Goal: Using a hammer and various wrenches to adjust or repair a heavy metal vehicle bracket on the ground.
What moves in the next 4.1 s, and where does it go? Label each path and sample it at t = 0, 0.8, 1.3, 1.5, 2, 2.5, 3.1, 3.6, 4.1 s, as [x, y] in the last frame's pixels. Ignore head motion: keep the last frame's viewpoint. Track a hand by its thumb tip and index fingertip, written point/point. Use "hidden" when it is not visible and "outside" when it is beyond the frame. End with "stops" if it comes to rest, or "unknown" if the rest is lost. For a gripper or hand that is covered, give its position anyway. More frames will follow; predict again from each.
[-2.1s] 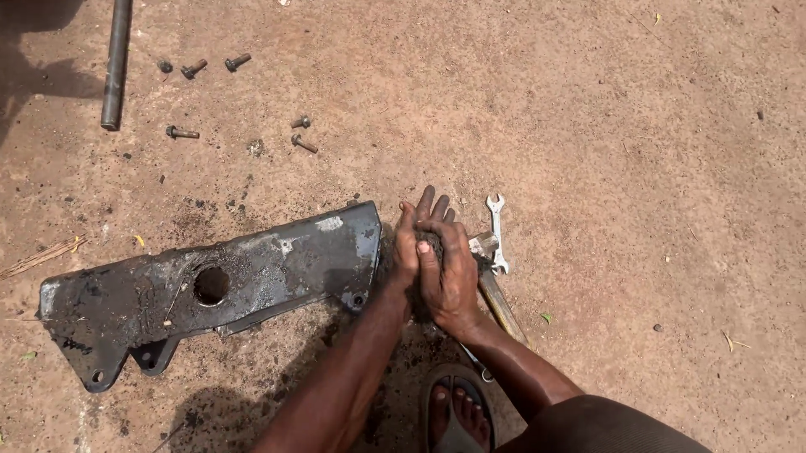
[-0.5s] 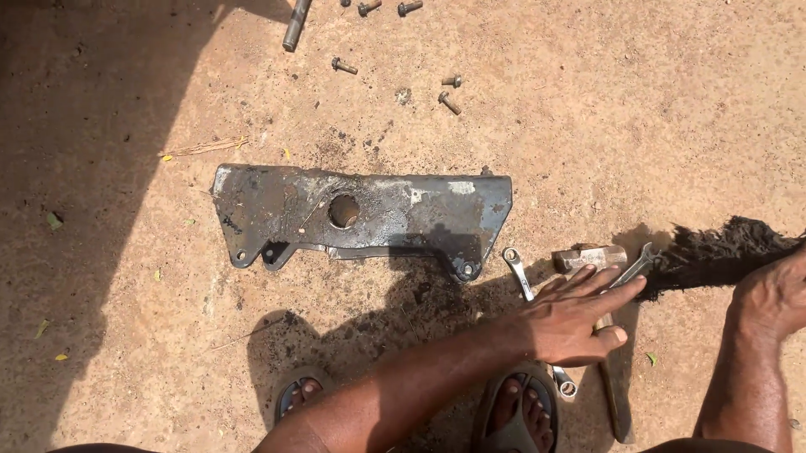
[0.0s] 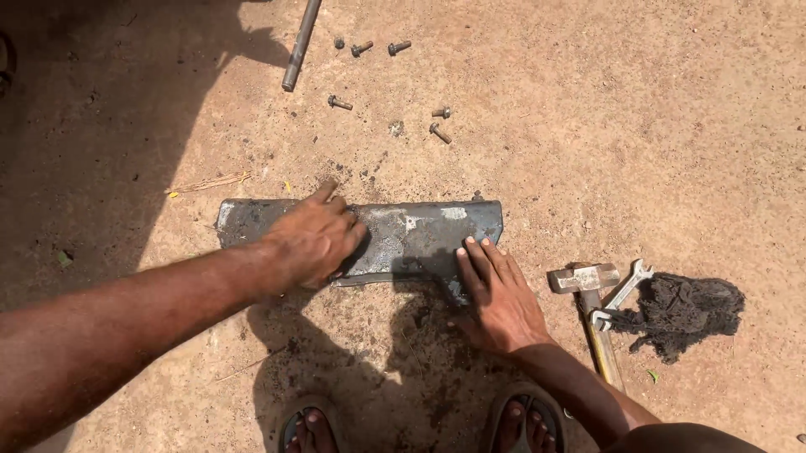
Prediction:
heavy dark metal bracket: [365, 239] [377, 175] [373, 169] [374, 171] [376, 175] [376, 176] [375, 186] [379, 214] [382, 226]
left hand: [334, 255]/[353, 228] [293, 133]/[287, 141] [285, 129]/[284, 138] [284, 134]/[281, 143] [283, 144]/[279, 151] [276, 148]/[278, 144] [276, 181]/[230, 138] [216, 185]/[245, 205] [235, 174]/[250, 210]
right hand: [452, 314]/[472, 243] [474, 164]/[488, 124] [483, 151]/[490, 137] [487, 148]/[489, 137] [502, 162]/[487, 140] [504, 166]/[490, 140] [505, 166]/[493, 151] [499, 224]/[509, 181] [524, 173]/[538, 189]

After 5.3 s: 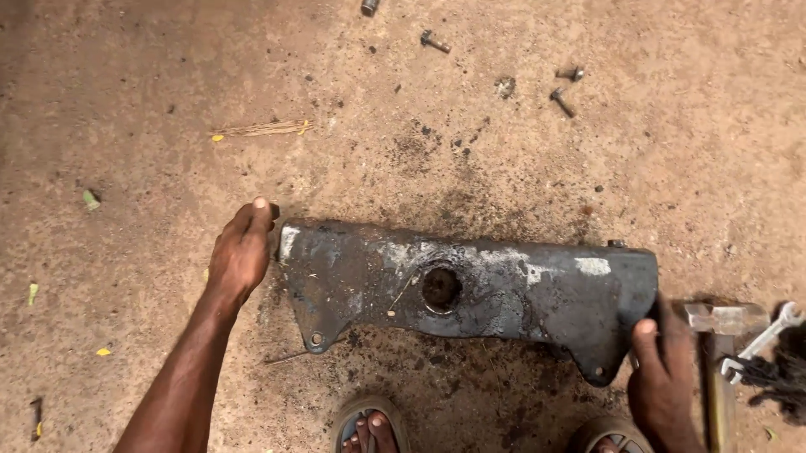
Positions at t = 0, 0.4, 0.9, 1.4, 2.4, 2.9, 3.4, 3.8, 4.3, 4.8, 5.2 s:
heavy dark metal bracket: [453, 289] [436, 265] [479, 179] [518, 189] [546, 188] [539, 190] [513, 197] [469, 183] [489, 203] [461, 224] [471, 219]
left hand: [261, 204]/[263, 211] [245, 232]/[274, 212] [328, 286]/[303, 271] [323, 307]/[326, 291] [386, 258]/[402, 244] [388, 256]/[403, 245] [352, 271]/[356, 258] [394, 306]/[409, 303] [368, 272]/[386, 285] [329, 82]/[334, 120] [417, 52]/[394, 72]
right hand: [645, 316]/[661, 292] [625, 277]/[640, 261] [607, 33]/outside [617, 224]/[654, 200] [555, 334]/[567, 317] [541, 336]/[560, 325] [551, 286]/[548, 287] [626, 104]/[675, 80] [687, 164]/[682, 187] [657, 288]/[633, 297] [627, 310]/[600, 318]

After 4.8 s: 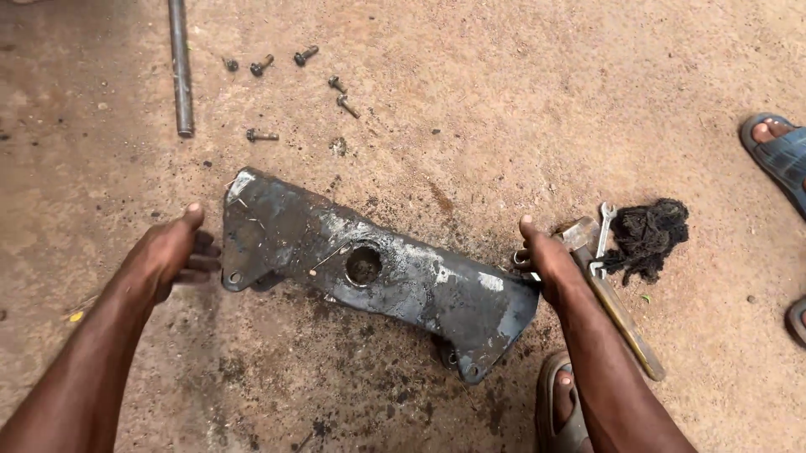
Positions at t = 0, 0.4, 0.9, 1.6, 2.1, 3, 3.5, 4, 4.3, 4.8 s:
heavy dark metal bracket: [371, 267] [377, 258] [378, 260] [375, 257] [373, 256] [372, 269] [366, 292] [295, 247] [288, 241] [292, 236]
left hand: [190, 210]/[211, 242] [260, 157]/[249, 181] [263, 163]/[248, 174] [263, 157]/[246, 173] [253, 158]/[242, 174] [254, 159]/[238, 178] [168, 272]/[178, 288] [192, 429]/[215, 414] [185, 422]/[204, 414] [135, 386]/[192, 371]
right hand: [529, 226]/[525, 245] [525, 255]/[518, 276] [524, 259]/[501, 277] [526, 261]/[506, 278] [525, 260]/[503, 277] [528, 280]/[515, 291] [538, 263]/[520, 270] [419, 97]/[408, 96] [378, 76]/[367, 72] [395, 100]/[393, 84]

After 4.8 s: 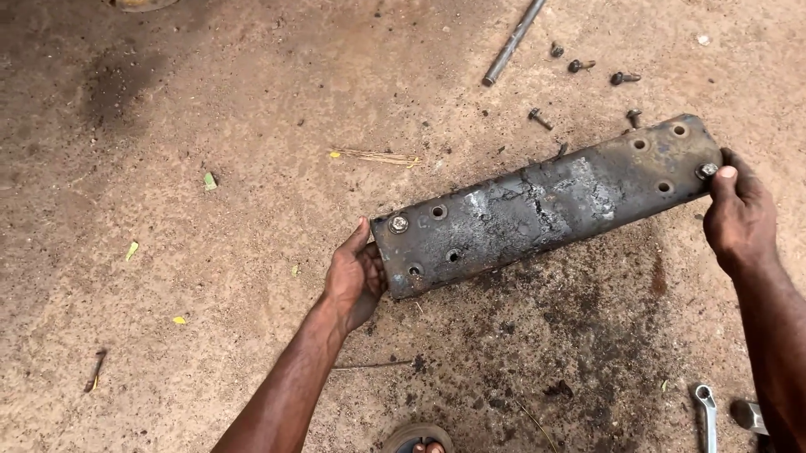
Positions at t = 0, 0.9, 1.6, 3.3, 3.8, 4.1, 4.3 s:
heavy dark metal bracket: [535, 211] [518, 216] [523, 214] [514, 249] [525, 275] [559, 355] [582, 412]
left hand: [362, 223]/[389, 244] [385, 203]/[411, 217] [379, 204]/[389, 212] unknown
right hand: [724, 169]/[727, 155] [722, 187]/[732, 160] [731, 194]/[742, 177] [762, 193]/[718, 195] outside/[737, 258] outside outside

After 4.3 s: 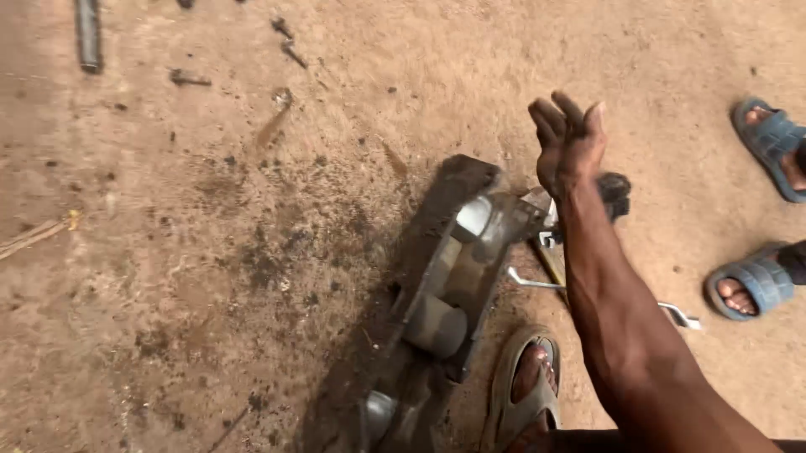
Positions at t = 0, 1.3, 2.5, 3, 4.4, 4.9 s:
heavy dark metal bracket: [428, 315] [329, 285] [221, 134] [212, 139] [272, 186] [238, 176]
long silver ring wrench: [554, 286] [554, 286] [554, 286] [554, 286] [484, 175] [457, 155]
left hand: outside/[78, 413] [201, 349]/[195, 320] [211, 221]/[215, 240] [269, 214]/[254, 229] [416, 212]/[373, 154] [402, 208]/[370, 162]
right hand: [599, 111]/[550, 106] [467, 198]/[472, 191] unknown

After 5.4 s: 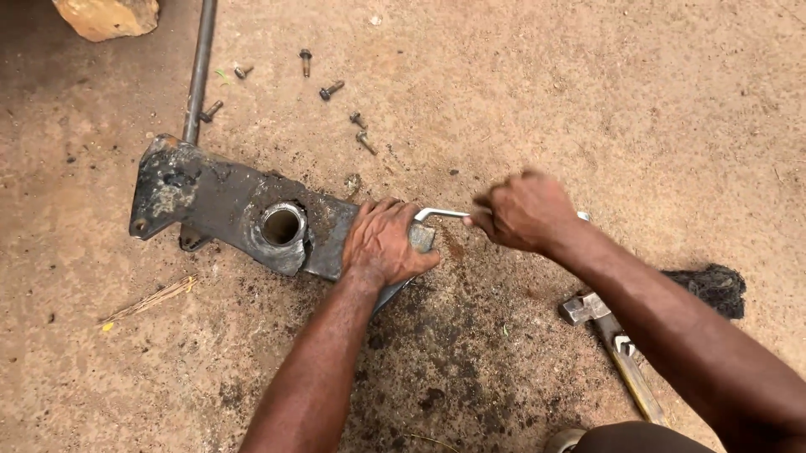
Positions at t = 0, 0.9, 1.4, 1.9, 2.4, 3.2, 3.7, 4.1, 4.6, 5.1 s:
heavy dark metal bracket: [280, 223] [274, 224] [265, 230] [268, 235] [264, 218] [275, 224] [268, 210] [285, 202] [289, 214] [286, 222]
long silver ring wrench: [497, 216] [493, 216] [489, 221] [496, 231] [500, 218] [498, 249] [486, 245] [406, 416] [396, 434] [510, 283]
hammer with yellowish handle: [620, 355] [632, 383] [661, 442] [609, 304] outside [593, 343] [528, 341] [546, 359] [538, 405] [538, 405]
left hand: [437, 252]/[414, 203] [429, 258]/[420, 204] [418, 265]/[419, 207] [430, 271]/[418, 221] [434, 263]/[421, 208] [432, 263]/[426, 209] [417, 265]/[420, 226] [426, 240]/[431, 216] [428, 263]/[443, 206] [437, 266]/[427, 186]
right hand: [469, 210]/[481, 199] [610, 363]/[641, 350] [635, 424]/[637, 411] [592, 358]/[609, 345] outside [562, 357]/[570, 365] [525, 353]/[532, 358] [517, 394]/[532, 394] [393, 419]/[413, 450] [497, 272]/[487, 258]

